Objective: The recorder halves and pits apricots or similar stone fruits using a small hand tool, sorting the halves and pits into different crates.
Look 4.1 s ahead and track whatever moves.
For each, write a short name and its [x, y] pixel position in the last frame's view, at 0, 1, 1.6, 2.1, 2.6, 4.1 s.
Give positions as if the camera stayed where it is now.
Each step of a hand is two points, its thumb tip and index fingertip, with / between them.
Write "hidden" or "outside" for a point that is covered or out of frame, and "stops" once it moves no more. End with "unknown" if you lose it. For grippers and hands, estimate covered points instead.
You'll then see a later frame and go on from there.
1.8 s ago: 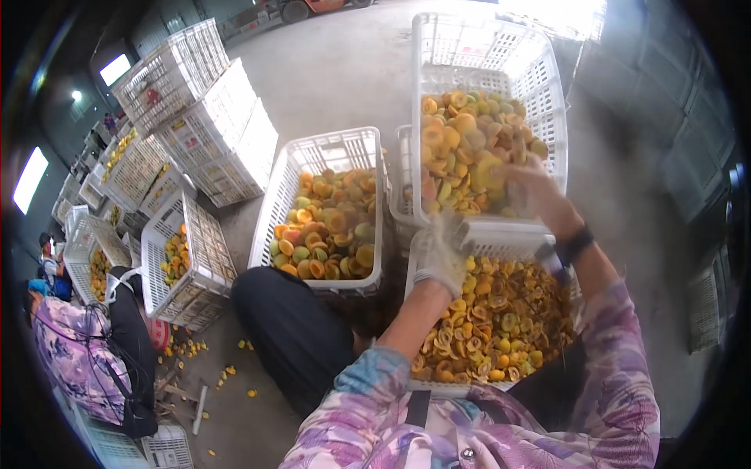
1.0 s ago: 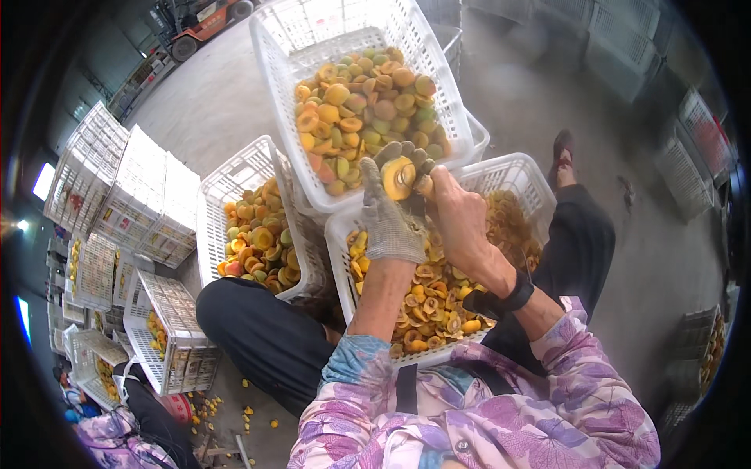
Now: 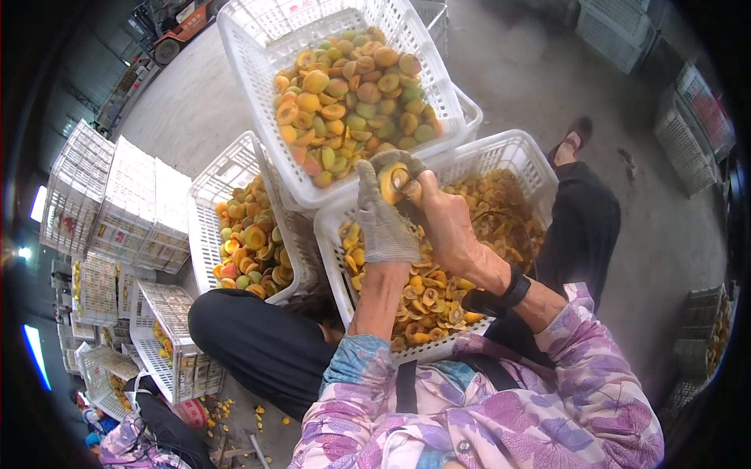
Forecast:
small pitting tool with wooden handle: [410, 188] [417, 165] [425, 174] [425, 173] [417, 184] hidden
yellow peach half: [392, 182] [390, 180] [395, 168] [403, 168] [394, 181] hidden
left hand: [359, 163]/[391, 157] [368, 166]/[384, 151] [368, 159]/[384, 144] [374, 163]/[398, 141] [367, 161]/[387, 152] [272, 215]/[285, 191]
right hand: [426, 211]/[425, 190] [400, 189]/[399, 178] [448, 199]/[443, 172] [447, 205]/[442, 171] [434, 204]/[435, 188] [333, 150]/[341, 143]

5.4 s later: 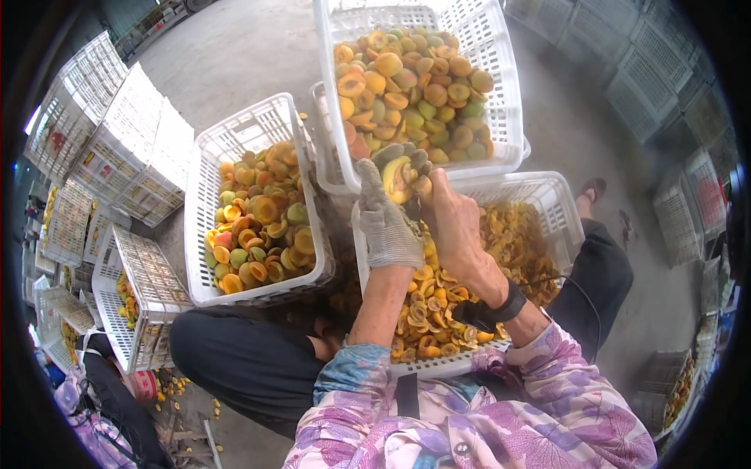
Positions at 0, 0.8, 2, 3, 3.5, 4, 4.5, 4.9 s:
small pitting tool with wooden handle: [420, 183] hidden [417, 198] [462, 248] [468, 248] hidden hidden hidden
yellow-green peach half: [398, 178] [399, 187] [394, 188] [437, 226] [408, 216] [387, 208] hidden hidden
left hand: [363, 161]/[393, 154] [376, 178]/[397, 184] [356, 159]/[388, 173] [411, 161]/[431, 201] [440, 190]/[468, 215] [351, 177]/[373, 177] [313, 164]/[315, 154] [340, 167]/[344, 159]
right hand: [432, 208]/[436, 189] [423, 230]/[419, 225] [433, 215]/[434, 201] [464, 279]/[471, 272] [476, 279]/[484, 269] [511, 299]/[502, 294] [369, 78]/[376, 73] [377, 90]/[378, 89]

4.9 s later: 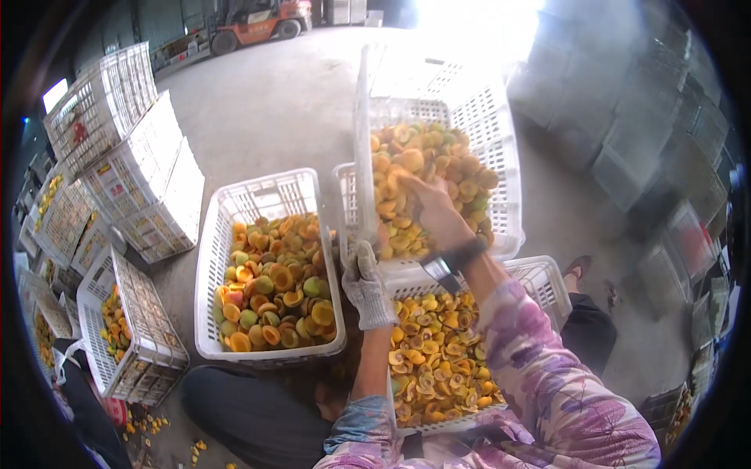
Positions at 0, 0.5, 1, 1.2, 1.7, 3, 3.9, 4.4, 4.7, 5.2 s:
small pitting tool with wooden handle: hidden [449, 261] [440, 263] [437, 266] [439, 284] hidden hidden [425, 273] [421, 266] [460, 296]
orange peach half: [398, 179] [404, 251] [426, 261] [425, 266] [432, 275] hidden hidden hidden hidden hidden
orange peach half: hidden hidden hidden hidden hidden hidden [430, 225] [396, 256] [402, 258] [434, 261]
left hand: [368, 249]/[369, 242] [373, 239]/[403, 223] [398, 243]/[427, 237] [395, 246]/[428, 242] [421, 258]/[435, 255] [295, 276]/[316, 254] [390, 253]/[410, 247] [360, 243]/[401, 229] [364, 244]/[401, 235] [426, 249]/[435, 237]
right hand: [407, 184]/[406, 182] [447, 288]/[460, 268] [446, 282]/[455, 263] [440, 287]/[450, 270] [452, 307]/[454, 292] [415, 210]/[419, 200] [426, 240]/[425, 219] [434, 291]/[440, 272] [432, 285]/[435, 263] [461, 323]/[455, 314]

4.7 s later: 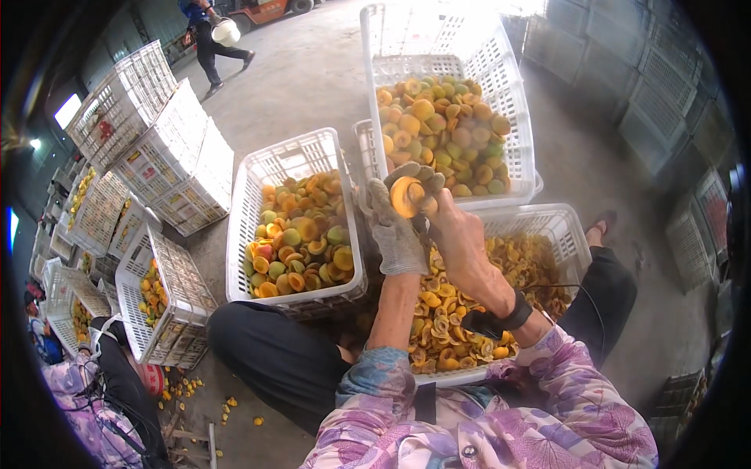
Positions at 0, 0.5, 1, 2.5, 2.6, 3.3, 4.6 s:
small pitting tool with wooden handle: [427, 204] [455, 225] hidden hidden hidden hidden [404, 221]
orange peach half: [406, 196] [438, 199] hidden hidden hidden hidden hidden
orange peach half: hidden hidden hidden hidden hidden [360, 193] [388, 210]
left hand: [369, 183]/[405, 175] [428, 186]/[439, 177] [480, 198]/[497, 226] [434, 190]/[446, 188] [437, 187]/[446, 185] [340, 190]/[361, 175] [359, 187]/[395, 188]
right hand: [439, 223]/[440, 201] [457, 252]/[452, 244] [492, 281]/[492, 278] [452, 187]/[447, 178] [455, 187]/[449, 177] [446, 174]/[442, 155] [419, 246]/[417, 222]

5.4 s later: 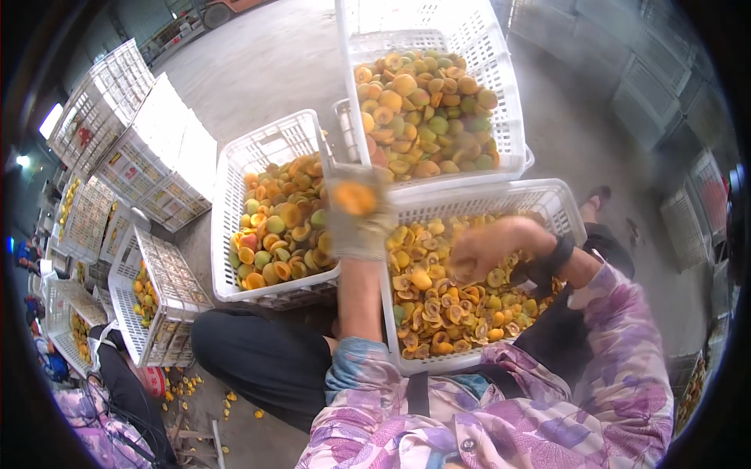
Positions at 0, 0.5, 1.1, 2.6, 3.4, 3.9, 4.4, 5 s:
small pitting tool with wooden handle: hidden hidden [422, 158] [425, 207] [434, 214] hidden hidden hidden
orange peach half: hidden hidden [401, 189] [408, 194] [420, 200] hidden hidden hidden
left hand: [345, 175]/[351, 158] [333, 191]/[353, 170] [386, 176]/[411, 166] [382, 167]/[407, 170] [397, 166]/[431, 188] [423, 168]/[440, 195] [268, 213]/[285, 182] [364, 185]/[380, 171]
right hand: [474, 271]/[472, 267] [425, 172]/[432, 163] [426, 180]/[417, 171] [434, 231]/[433, 212] [444, 238]/[446, 228] [449, 252]/[439, 235] [475, 224]/[481, 225] [444, 163]/[450, 156]

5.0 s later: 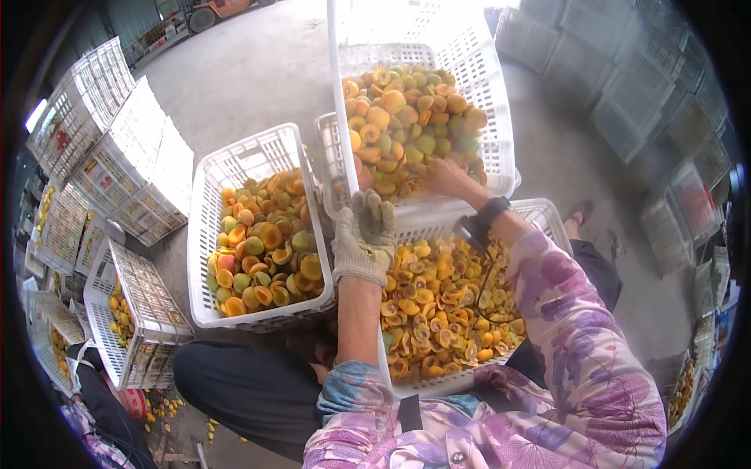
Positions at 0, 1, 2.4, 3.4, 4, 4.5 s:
small pitting tool with wooden handle: hidden [413, 219] [420, 246] hidden hidden hidden
orange peach half: hidden [397, 213] [410, 227] [396, 232] hidden hidden
left hand: [340, 210]/[356, 194] [360, 194]/[392, 187] [371, 194]/[418, 203] [359, 182]/[392, 204] [240, 234]/[258, 204] [369, 205]/[393, 196]
right hand: [421, 182]/[426, 174] [429, 243]/[430, 221] [424, 272]/[426, 251] [435, 258]/[433, 243] [473, 231]/[474, 230] [445, 172]/[448, 169]

